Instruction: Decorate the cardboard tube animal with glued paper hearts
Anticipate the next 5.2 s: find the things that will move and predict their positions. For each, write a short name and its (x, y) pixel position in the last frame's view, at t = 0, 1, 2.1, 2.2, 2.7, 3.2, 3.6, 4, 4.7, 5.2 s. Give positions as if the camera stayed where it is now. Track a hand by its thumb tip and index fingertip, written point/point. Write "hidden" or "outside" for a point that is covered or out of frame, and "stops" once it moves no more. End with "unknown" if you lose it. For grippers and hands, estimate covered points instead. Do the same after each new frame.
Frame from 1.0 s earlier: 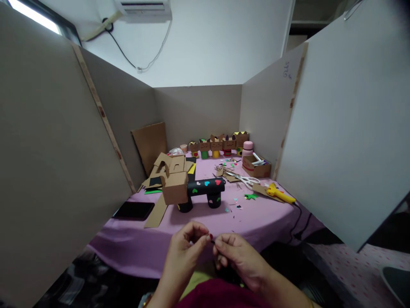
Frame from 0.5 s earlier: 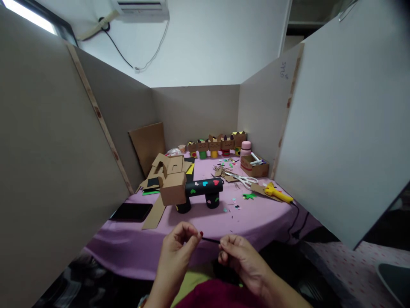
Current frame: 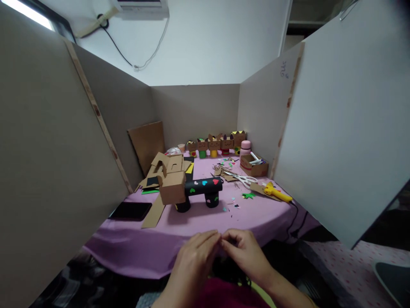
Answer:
looped black yarn strand: (212, 239) (217, 238) (221, 238) (220, 238) (219, 241) (213, 242) (215, 234) (215, 234) (218, 239) (220, 243)
left hand: (212, 247)/(221, 238) (197, 246)/(203, 254) (222, 241)/(221, 245) (222, 240)/(221, 246) (223, 243)/(225, 250) (211, 230)/(211, 229) (216, 232)/(215, 239) (208, 229)/(208, 222) (217, 251)/(229, 241) (219, 246)/(221, 252)
right hand: (219, 241)/(217, 250) (227, 235)/(227, 245) (223, 233)/(228, 244) (222, 233)/(226, 246) (219, 236)/(225, 244) (223, 236)/(219, 243) (214, 237)/(214, 254) (223, 234)/(223, 244) (219, 242)/(216, 251) (223, 234)/(229, 247)

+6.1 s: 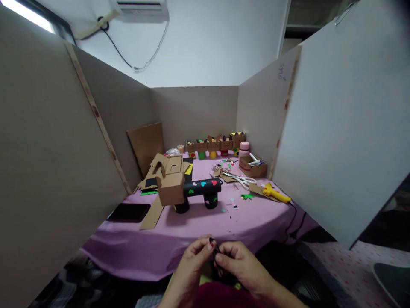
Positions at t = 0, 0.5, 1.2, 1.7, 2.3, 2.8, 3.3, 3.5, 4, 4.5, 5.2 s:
left hand: (215, 244)/(215, 247) (219, 247)/(217, 252) (211, 240)/(210, 242) (208, 236)/(208, 239) (210, 236)/(210, 242) (209, 238)/(210, 243) (202, 230)/(203, 228) (203, 229)/(204, 228) (206, 232)/(206, 231) (207, 234)/(206, 235) (218, 244)/(220, 252)
right hand: (213, 256)/(217, 270) (216, 255)/(220, 269) (221, 244)/(224, 260) (216, 260)/(221, 265) (217, 266)/(216, 268) (212, 250)/(212, 268) (214, 261)/(208, 276) (213, 271)/(208, 271) (217, 253)/(217, 255) (232, 248)/(228, 253) (221, 238)/(214, 258)

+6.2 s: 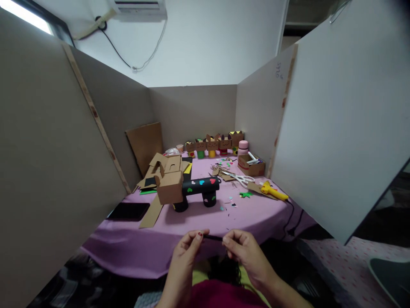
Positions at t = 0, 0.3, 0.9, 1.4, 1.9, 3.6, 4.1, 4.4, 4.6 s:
looped black yarn strand: (215, 238) (216, 241) (218, 249) (219, 247) (219, 245) (213, 241) (213, 244) hidden hidden
left hand: (201, 233)/(203, 234) (211, 248)/(219, 233) (216, 252)/(225, 254) (221, 254)/(229, 247) (218, 247)/(220, 247) (210, 237)/(213, 239) (204, 237)/(199, 230) (221, 257)/(227, 241) (224, 260)/(233, 246)
right hand: (221, 238)/(225, 248) (219, 242)/(222, 255) (220, 240)/(223, 254) (217, 246)/(219, 258) (223, 241)/(225, 249) (219, 239)/(220, 253) (219, 242)/(221, 256) (216, 247)/(216, 260) (217, 249)/(215, 261)

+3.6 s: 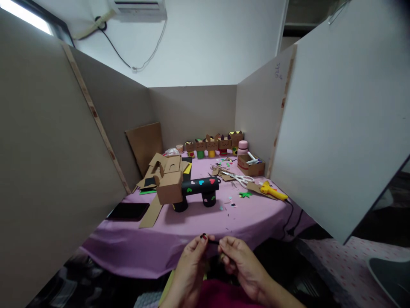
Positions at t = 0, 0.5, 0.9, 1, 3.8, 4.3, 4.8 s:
looped black yarn strand: (213, 241) (212, 244) hidden hidden (206, 238) (217, 251) (214, 249)
black-handled scissors: hidden hidden hidden hidden (223, 173) (251, 255) (237, 275)
left hand: (209, 238)/(212, 239) (203, 237)/(198, 230) (220, 257)/(226, 241) (223, 260)/(232, 246) (205, 235)/(208, 247) (218, 247)/(219, 257) (214, 246)/(215, 256)
right hand: (219, 239)/(220, 253) (218, 242)/(220, 256) (215, 247)/(216, 261) (216, 250)/(214, 261) (221, 174)/(221, 173) (249, 272)/(242, 257) (244, 296)/(234, 294)

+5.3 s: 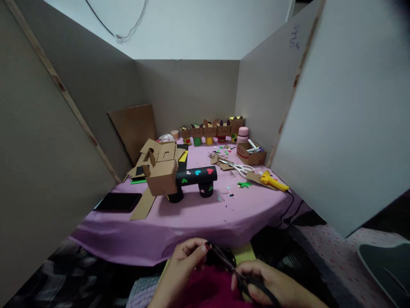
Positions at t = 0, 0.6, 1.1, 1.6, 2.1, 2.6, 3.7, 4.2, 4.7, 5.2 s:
looped black yarn strand: (209, 246) (213, 254) (214, 255) (214, 253) (206, 243) (199, 236) hidden hidden (198, 225) (214, 241)
tangled black yarn bundle: (222, 258) (222, 258) (222, 258) (222, 258) (222, 258) (222, 258) (259, 190) (251, 129) (247, 146) (247, 146)
black-handled scissors: (236, 272) (233, 271) (232, 270) (230, 268) (240, 217) (245, 190) (246, 198) stops
left hand: (209, 244)/(209, 252) (215, 252)/(214, 262) (215, 250)/(209, 267) (216, 251)/(208, 266) unknown
right hand: (250, 292)/(235, 293) (245, 291)/(227, 290) (237, 294)/(229, 289) (236, 294)/(231, 290) unknown

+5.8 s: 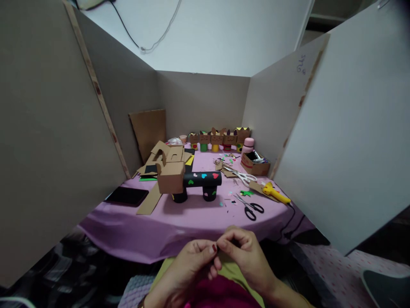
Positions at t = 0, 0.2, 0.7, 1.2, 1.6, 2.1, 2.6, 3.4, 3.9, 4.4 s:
looped black yarn strand: (216, 246) (220, 244) (215, 243) (213, 241) (212, 238) (211, 247) (211, 244) (212, 247) (210, 254) (206, 243)
left hand: (220, 249)/(219, 263) (221, 251)/(218, 263) (208, 245)/(210, 254) (203, 236)/(205, 240) (215, 246)/(215, 242) (206, 241)/(211, 249) (211, 239)/(204, 246) (216, 238)/(208, 247) (215, 237)/(209, 246) (208, 229)/(201, 235)
right hand: (217, 242)/(218, 250) (224, 231)/(227, 241) (228, 232)/(220, 226) (217, 244)/(222, 263) (217, 241)/(219, 259) (215, 248)/(216, 265) (217, 250)/(216, 270) (200, 262)/(203, 239) (209, 250)/(210, 272) (216, 245)/(212, 247)

